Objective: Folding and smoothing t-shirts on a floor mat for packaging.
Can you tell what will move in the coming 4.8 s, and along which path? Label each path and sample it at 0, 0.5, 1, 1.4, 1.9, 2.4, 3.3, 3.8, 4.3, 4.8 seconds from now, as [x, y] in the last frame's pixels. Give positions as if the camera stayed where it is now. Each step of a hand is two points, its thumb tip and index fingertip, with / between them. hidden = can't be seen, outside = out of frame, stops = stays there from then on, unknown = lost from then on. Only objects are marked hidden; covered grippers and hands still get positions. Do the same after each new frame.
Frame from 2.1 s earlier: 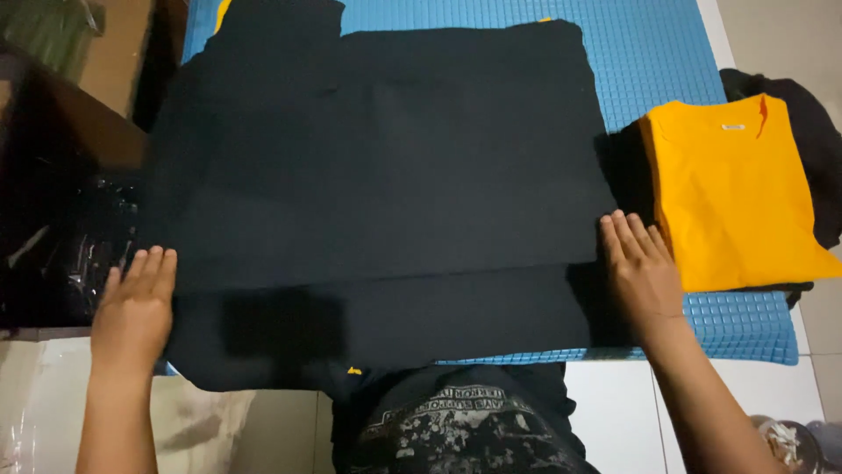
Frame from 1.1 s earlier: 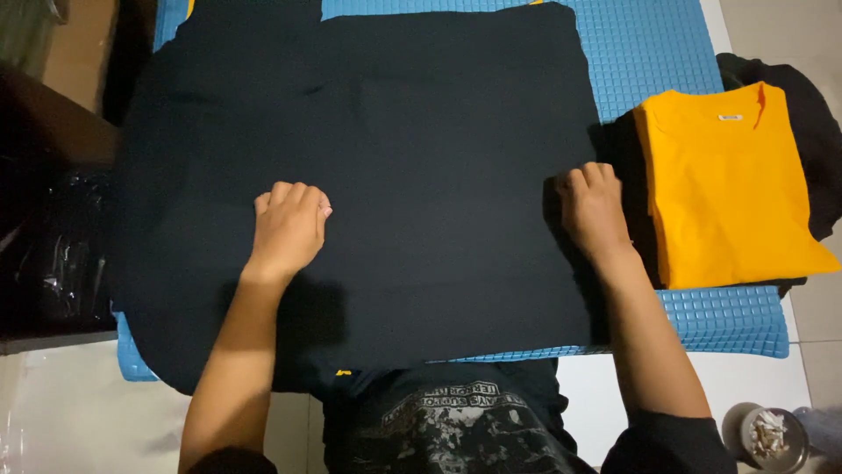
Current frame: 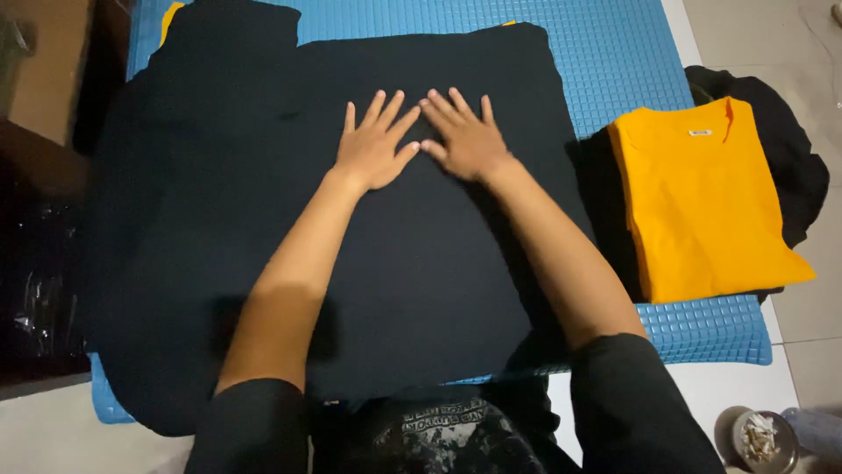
black t-shirt with white neck label: [342, 198] [347, 187] [355, 207] [359, 245] [362, 274] [359, 286] [343, 270] [333, 255] [348, 255] [343, 261]
left hand: [417, 145]/[415, 110] [342, 108]/[339, 85] [309, 117]/[313, 113] [306, 186]/[308, 181] [314, 248]/[316, 243] [312, 258]/[312, 242] [98, 201]/[89, 199] [88, 214]/[98, 198] [85, 215]/[97, 197] [94, 214]/[108, 198]
right hand: [421, 145]/[422, 104] [528, 77]/[524, 52] [531, 93]/[534, 87] [540, 147]/[552, 133] [563, 221]/[566, 208] [509, 204]/[519, 201] [257, 162]/[268, 152] [230, 323]/[221, 322] [235, 340]/[221, 328] [219, 371]/[217, 337]

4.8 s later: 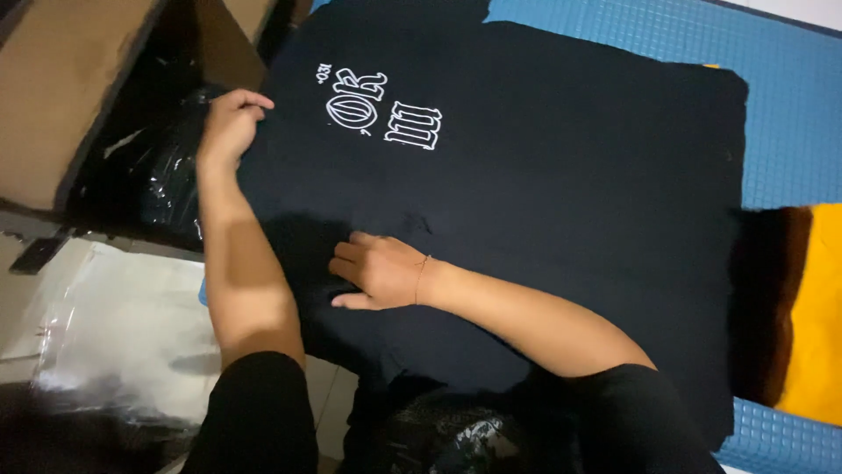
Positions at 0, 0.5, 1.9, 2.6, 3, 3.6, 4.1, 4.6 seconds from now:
black t-shirt with white neck label: [460, 244] [467, 239] [469, 241] [477, 236] stops
left hand: [257, 117]/[273, 106] [425, 170]/[430, 142] [299, 282]/[316, 271] [300, 169]/[281, 148] [291, 181]/[273, 165] [409, 213]/[400, 169] [511, 227]/[520, 188] [702, 231]/[716, 208]
right hand: [332, 303]/[336, 271] [482, 221]/[493, 172] [401, 269]/[390, 258] [403, 214]/[412, 157] [400, 224]/[412, 161] [468, 229]/[453, 181] [627, 286]/[618, 242] [674, 325]/[680, 283]

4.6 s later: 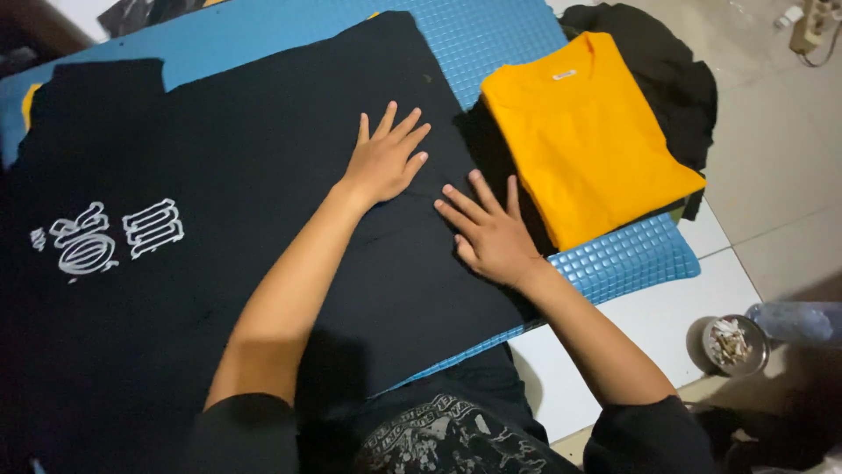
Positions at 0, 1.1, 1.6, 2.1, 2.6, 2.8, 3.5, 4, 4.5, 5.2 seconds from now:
black t-shirt with white neck label: [322, 257] [323, 256] [302, 269] [298, 264] [289, 265] [286, 271] [281, 273] [288, 270] [286, 271] [291, 266]
left hand: [425, 155]/[427, 129] [372, 172]/[373, 159] [291, 235]/[299, 222] [256, 276]/[230, 232] [233, 288]/[185, 247] [246, 290]/[226, 274] [265, 334]/[214, 314] [245, 348]/[220, 322] [245, 345]/[217, 324] [271, 278]/[237, 247]
right hand: [458, 239]/[437, 205] [434, 209]/[436, 196] [288, 263]/[294, 258] [336, 216]/[335, 181] [330, 231]/[329, 189] [328, 235]/[326, 193] [321, 237]/[320, 195] [302, 230]/[296, 181] [319, 234]/[333, 191] [329, 243]/[348, 233]

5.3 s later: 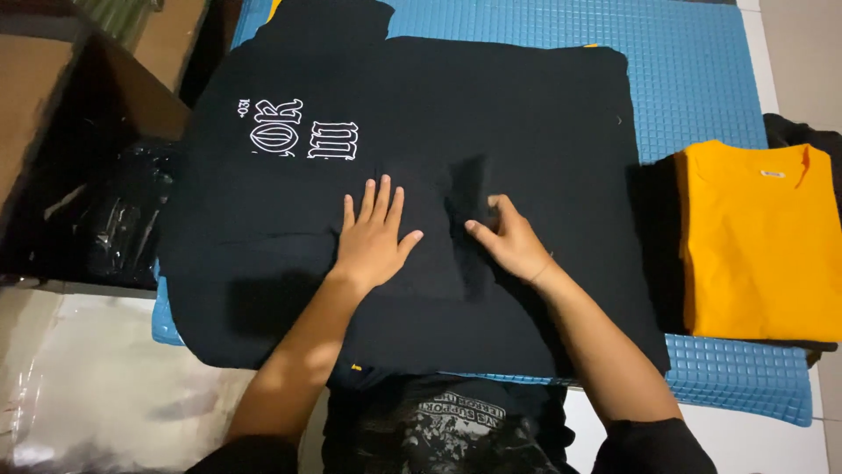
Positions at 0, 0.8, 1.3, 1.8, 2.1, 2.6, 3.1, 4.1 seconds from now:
black t-shirt with white neck label: [401, 229] [473, 218] [425, 217] [376, 214] [370, 220] [370, 219] [367, 219] [429, 183]
left hand: [420, 230]/[401, 192] [530, 243]/[503, 189] [374, 158]/[412, 182] [336, 199]/[327, 177] [322, 205]/[311, 187] [312, 206]/[291, 203] [304, 209]/[275, 183] [360, 127]/[364, 123]
right hand: [467, 226]/[481, 210] [596, 195]/[592, 158] [418, 215]/[422, 166] [471, 169]/[470, 146] [449, 194]/[459, 171] [420, 215]/[453, 215] [415, 214]/[447, 212] [430, 255]/[427, 233]

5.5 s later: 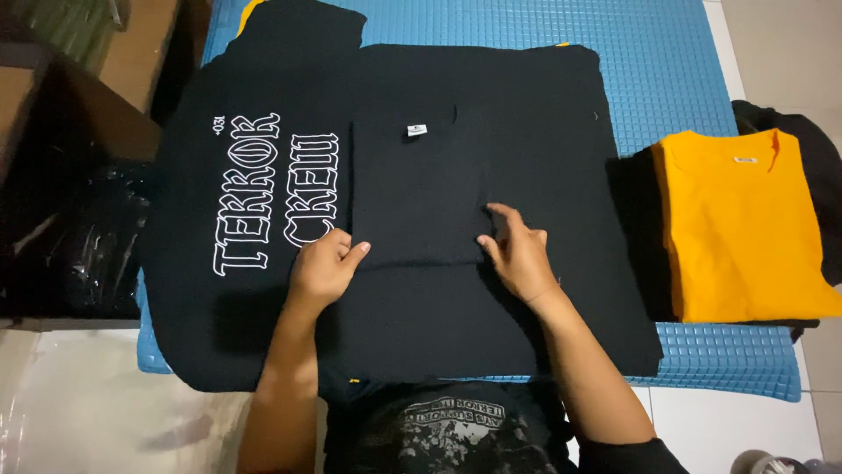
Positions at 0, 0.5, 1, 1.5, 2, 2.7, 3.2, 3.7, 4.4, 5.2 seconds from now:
black t-shirt with white neck label: [420, 191] [421, 194] [421, 194] [421, 194] [423, 194] [494, 207] [747, 210] [731, 219] stops
left hand: [365, 248]/[350, 251] [414, 222]/[408, 176] [414, 199]/[386, 156] [407, 162]/[387, 124] [379, 181]/[349, 169] [449, 216]/[431, 169] [704, 222]/[675, 146] [640, 260]/[662, 233] [333, 271]/[308, 233] [191, 421]/[184, 420]
right hand: [481, 242]/[490, 208] [444, 237]/[446, 196] [448, 221]/[481, 215] [431, 162]/[462, 125] [474, 184]/[497, 158] [561, 193]/[572, 180] outside [814, 201]/outside [492, 242]/[497, 188] [260, 329]/[222, 304]

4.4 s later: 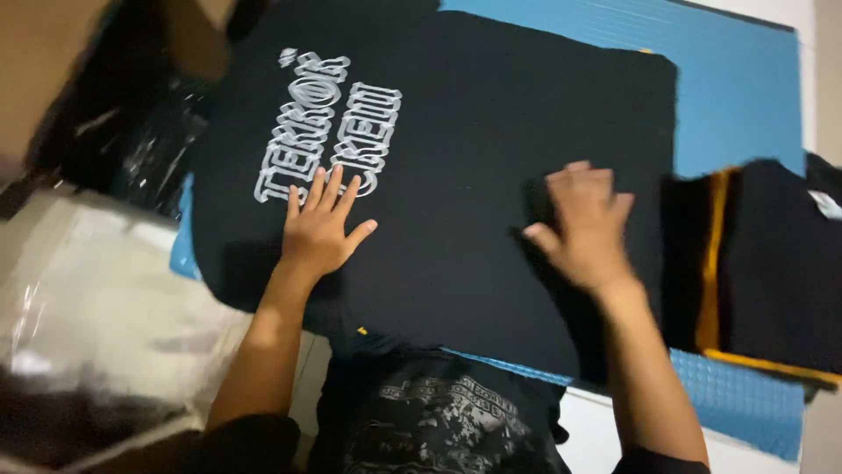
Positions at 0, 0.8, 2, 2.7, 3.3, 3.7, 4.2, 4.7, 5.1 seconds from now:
bunch of clear plastic bags: hidden [117, 313] [114, 316] [52, 312] [72, 279] [375, 177] [398, 131] stops
left hand: [373, 220]/[357, 178] [202, 333]/[196, 331] [151, 338]/[107, 373] [48, 342]/outside [20, 455]/[17, 440] [289, 161]/[270, 125] [356, 61]/[335, 108] [339, 114]/[310, 111] [336, 115]/[325, 98]
right hand: [533, 229]/[552, 176] [294, 257]/[266, 225] [194, 359]/[184, 351] [181, 351]/[161, 348] [299, 236]/[188, 231] [427, 165]/[437, 145] [450, 145]/[448, 131] [451, 142]/[470, 108] [469, 139]/[467, 114]

